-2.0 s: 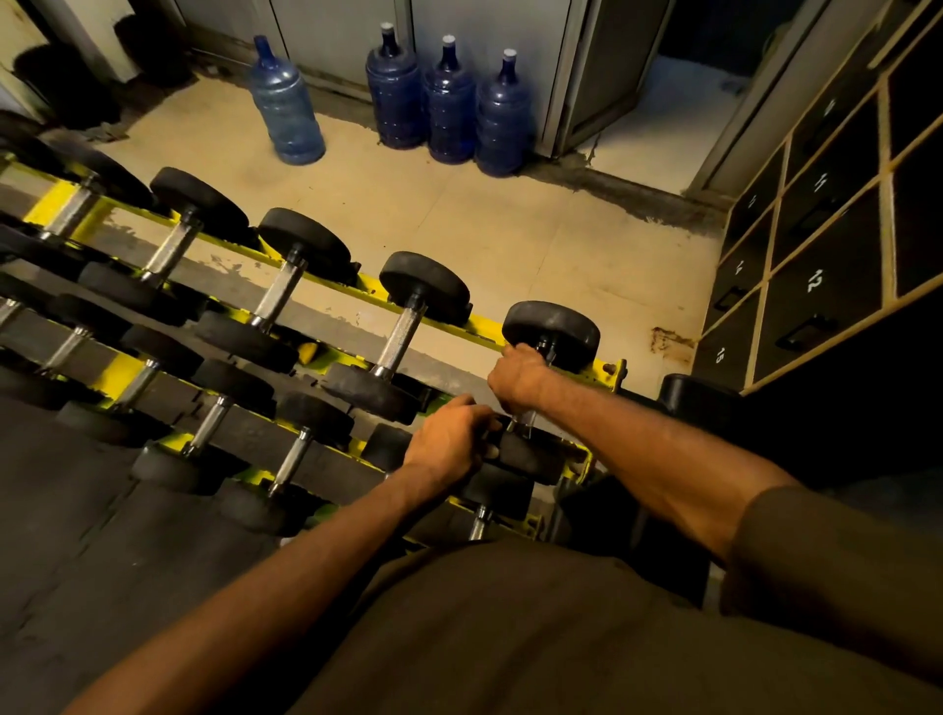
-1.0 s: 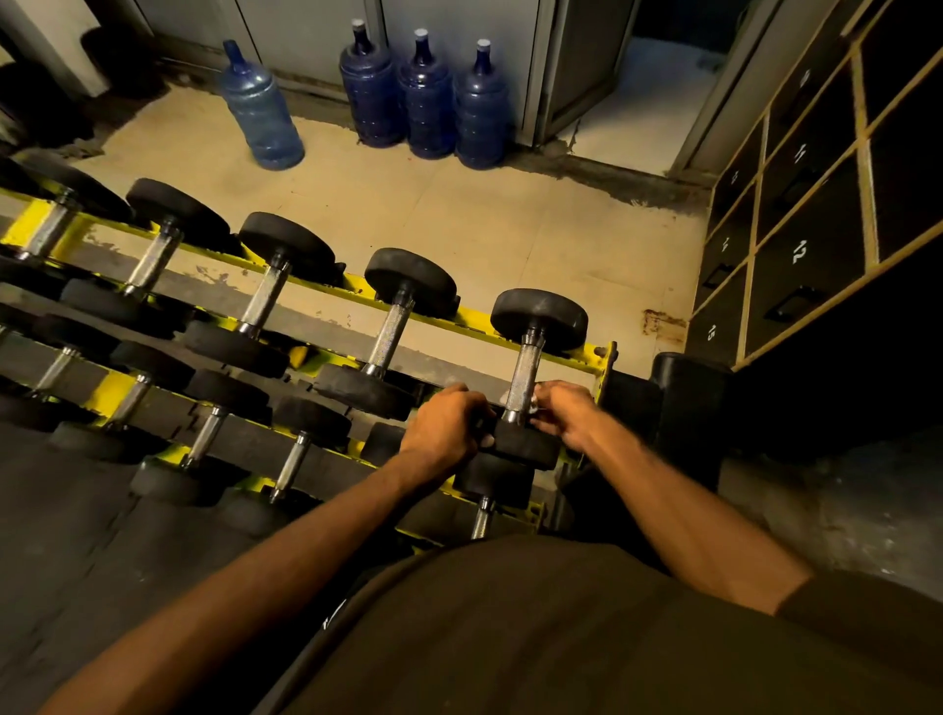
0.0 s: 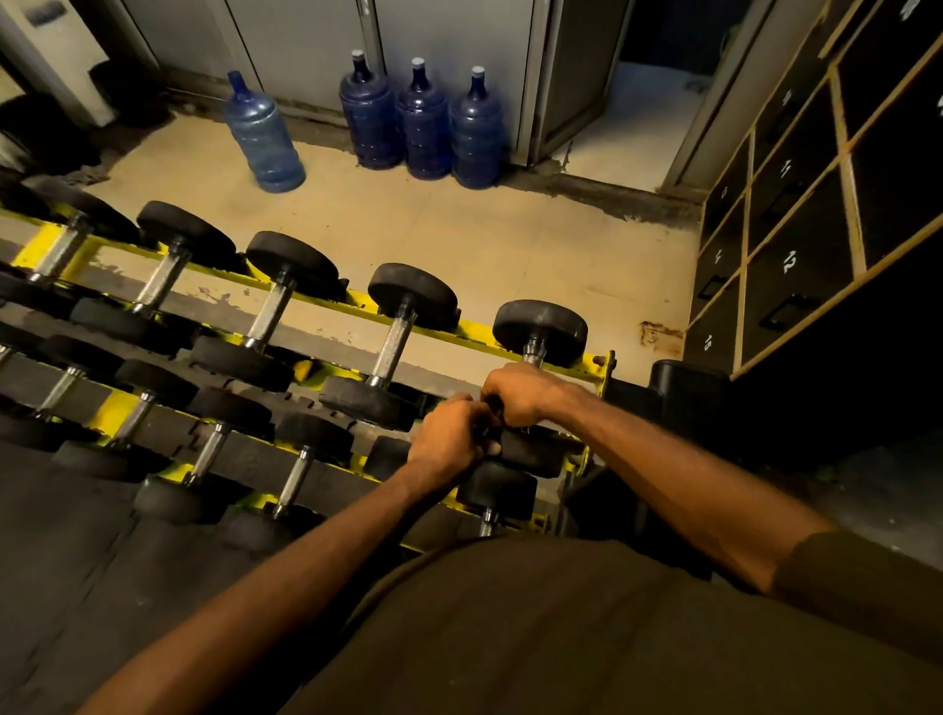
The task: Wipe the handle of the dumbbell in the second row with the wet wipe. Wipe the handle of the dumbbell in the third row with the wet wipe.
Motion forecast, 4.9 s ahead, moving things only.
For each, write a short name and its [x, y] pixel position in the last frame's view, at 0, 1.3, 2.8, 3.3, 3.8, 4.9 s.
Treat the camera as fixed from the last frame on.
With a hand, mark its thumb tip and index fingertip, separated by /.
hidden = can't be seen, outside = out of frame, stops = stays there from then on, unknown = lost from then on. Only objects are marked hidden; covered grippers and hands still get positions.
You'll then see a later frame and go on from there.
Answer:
crumpled white wet wipe: hidden [520, 418] outside outside outside outside
left hand: [493, 448]/[496, 422] [478, 452]/[476, 437] outside outside outside outside
right hand: [502, 415]/[489, 413] [523, 415]/[516, 399] outside outside outside outside

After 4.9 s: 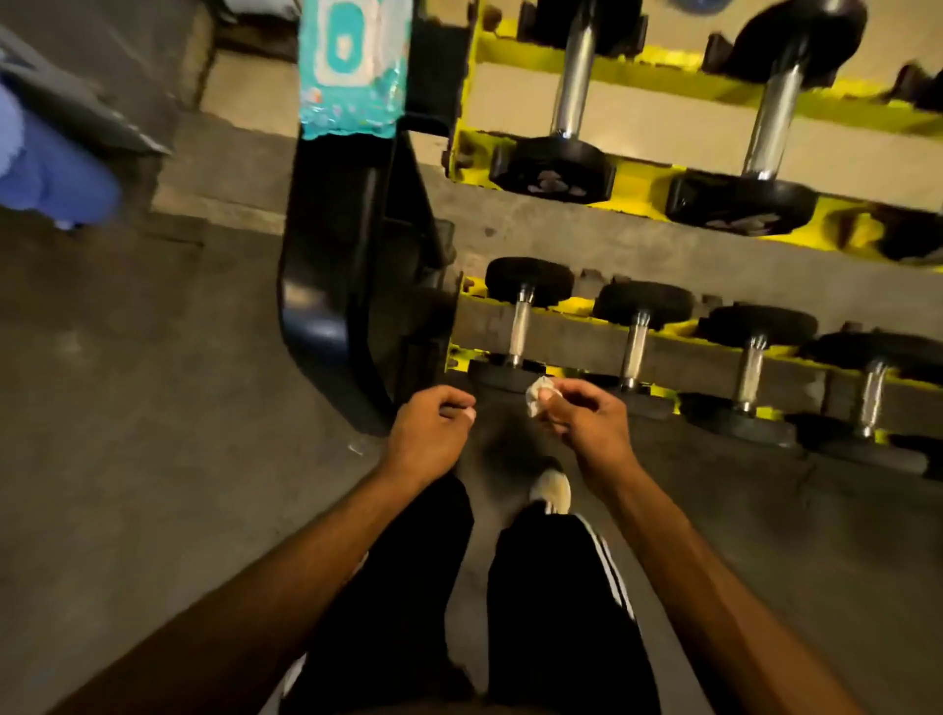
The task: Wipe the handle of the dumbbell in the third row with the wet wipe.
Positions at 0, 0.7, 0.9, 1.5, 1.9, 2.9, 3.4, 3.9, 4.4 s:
crumpled white wet wipe: [539, 395] [508, 357] hidden hidden hidden [508, 326] [520, 324] [532, 323] [529, 355]
left hand: [468, 411]/[477, 403] [498, 378]/[491, 360] stops
right hand: [540, 396]/[541, 385] [515, 359]/[509, 356] [502, 349]/[497, 347] [524, 361]/[517, 358] [525, 362]/[516, 359] [513, 327]/[506, 321] [509, 353]/[503, 349] [529, 327]/[531, 323] [529, 357]/[524, 350]

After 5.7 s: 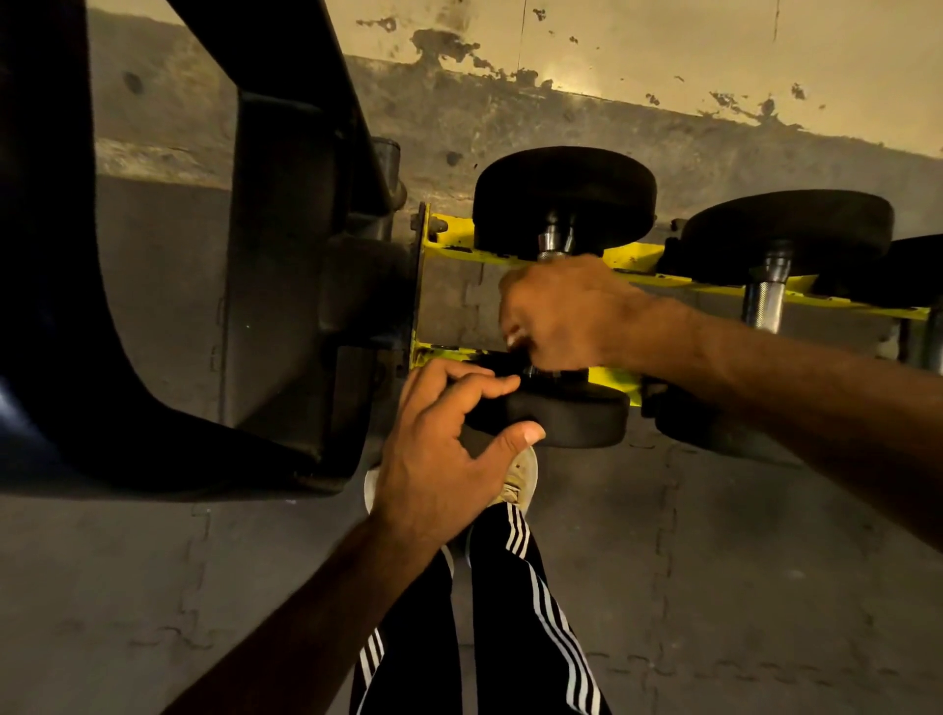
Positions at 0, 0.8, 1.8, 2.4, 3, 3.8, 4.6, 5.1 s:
crumpled white wet wipe: hidden [567, 341] hidden [547, 240] [552, 258] [560, 283] [575, 285] [523, 296]
right hand: [520, 335]/[512, 320] [561, 352]/[567, 339] [562, 281]/[538, 267] [554, 260]/[545, 237] [548, 300]/[537, 287] [566, 306]/[562, 298] [572, 304]/[579, 278] [527, 330]/[519, 327]

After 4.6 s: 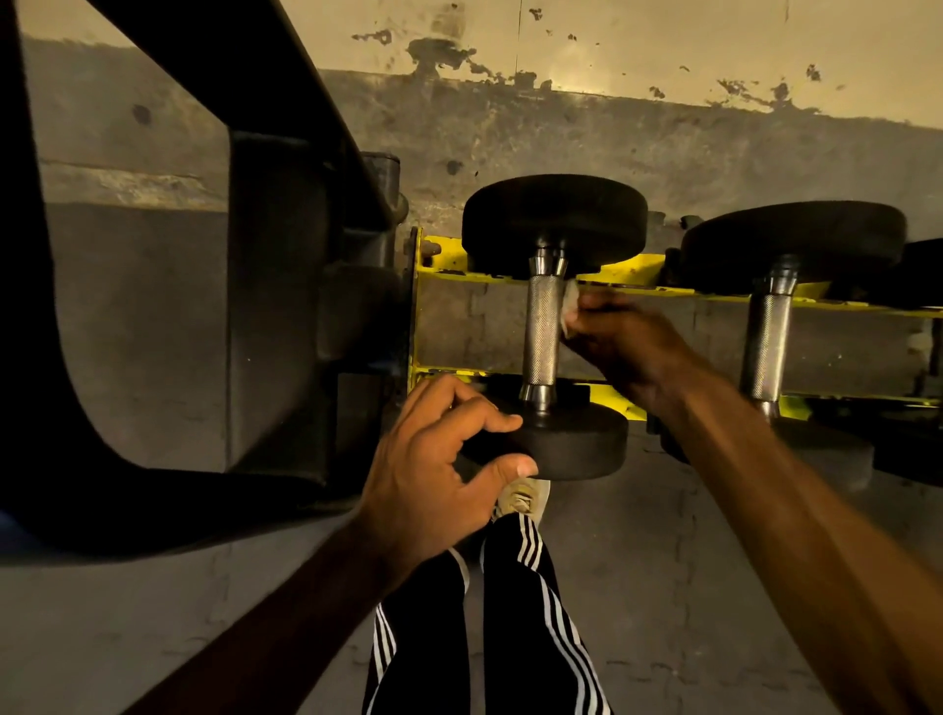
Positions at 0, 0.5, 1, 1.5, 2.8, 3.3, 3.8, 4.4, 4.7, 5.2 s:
crumpled white wet wipe: [569, 307] [514, 322] [539, 351] [560, 377] hidden hidden [539, 360] [565, 352] [568, 289] [516, 324]
right hand: [566, 326]/[572, 299] [519, 356]/[511, 354] [511, 360]/[497, 356] [566, 389]/[556, 366] [531, 376]/[517, 388] [505, 370]/[511, 359] [563, 358]/[557, 355] [570, 341]/[562, 330] [561, 285]/[549, 270] [557, 325]/[532, 321]

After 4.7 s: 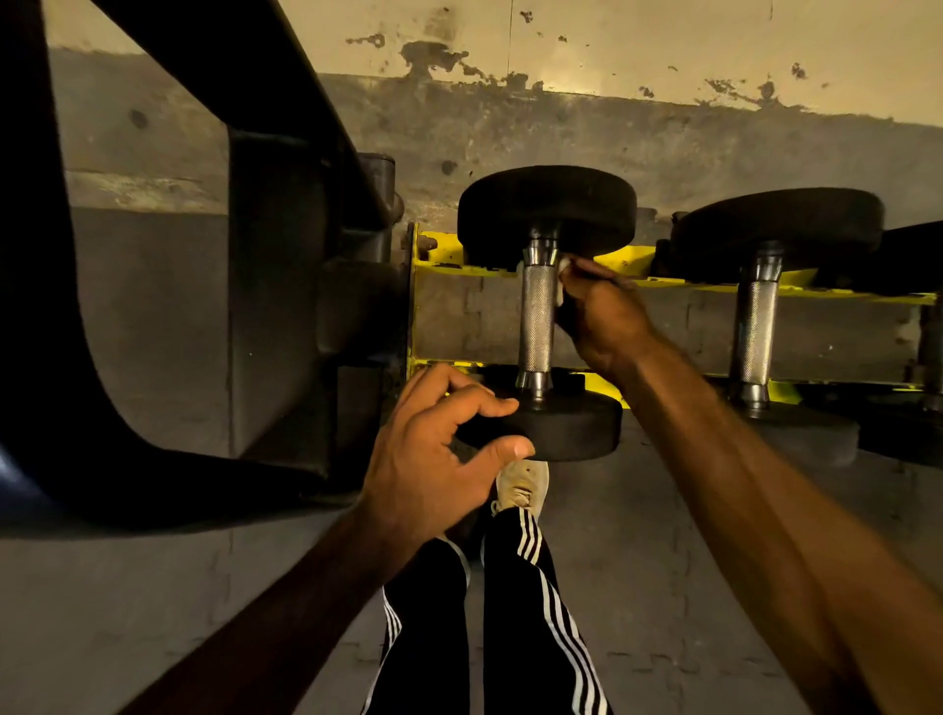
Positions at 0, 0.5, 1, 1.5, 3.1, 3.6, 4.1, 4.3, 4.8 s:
crumpled white wet wipe: [561, 280] [511, 315] [607, 363] [717, 501] hidden [750, 393] [704, 383] [763, 389] [751, 327]
left hand: [523, 440]/[510, 405] [525, 441]/[512, 403] [554, 421]/[529, 348] [686, 512]/[690, 453] [789, 443]/[756, 430] [779, 450]/[761, 415] stops
right hand: [555, 276]/[543, 263] [551, 315]/[527, 312] [625, 364]/[612, 351] [731, 524]/[719, 463] unknown

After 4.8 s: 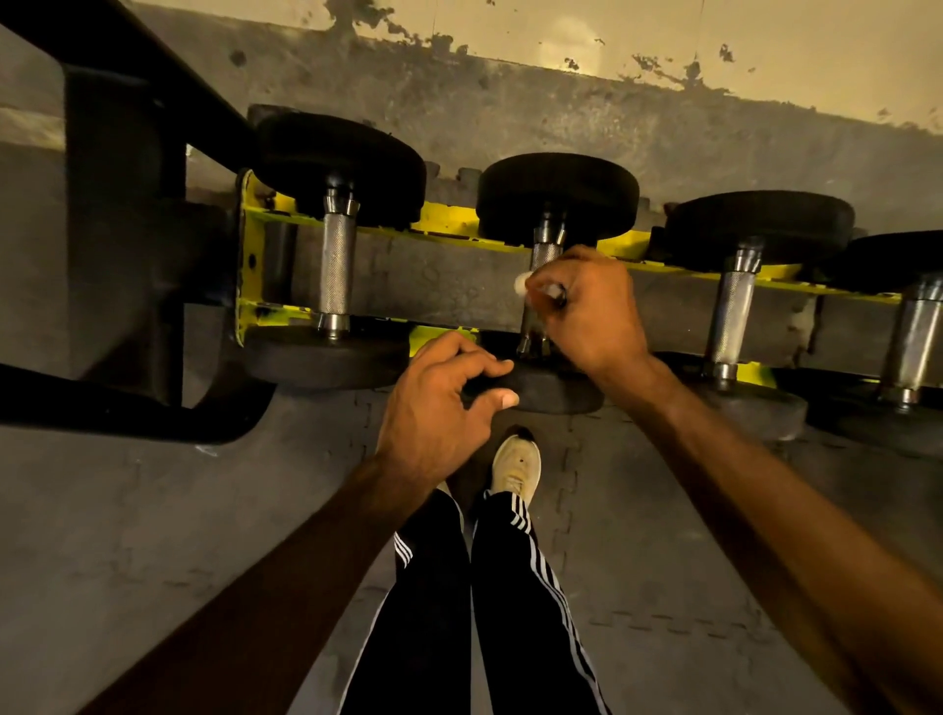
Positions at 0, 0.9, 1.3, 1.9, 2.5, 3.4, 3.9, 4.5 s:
crumpled white wet wipe: [528, 284] [511, 290] [534, 291] [554, 324] [540, 321] [520, 317] [514, 319] [538, 298]
right hand: [532, 294]/[527, 285] [522, 277]/[525, 269] [545, 299]/[539, 288] [556, 328]/[560, 313] [513, 286]/[509, 278] [553, 323]/[528, 307] [535, 335]/[521, 329] [552, 308]/[541, 298]

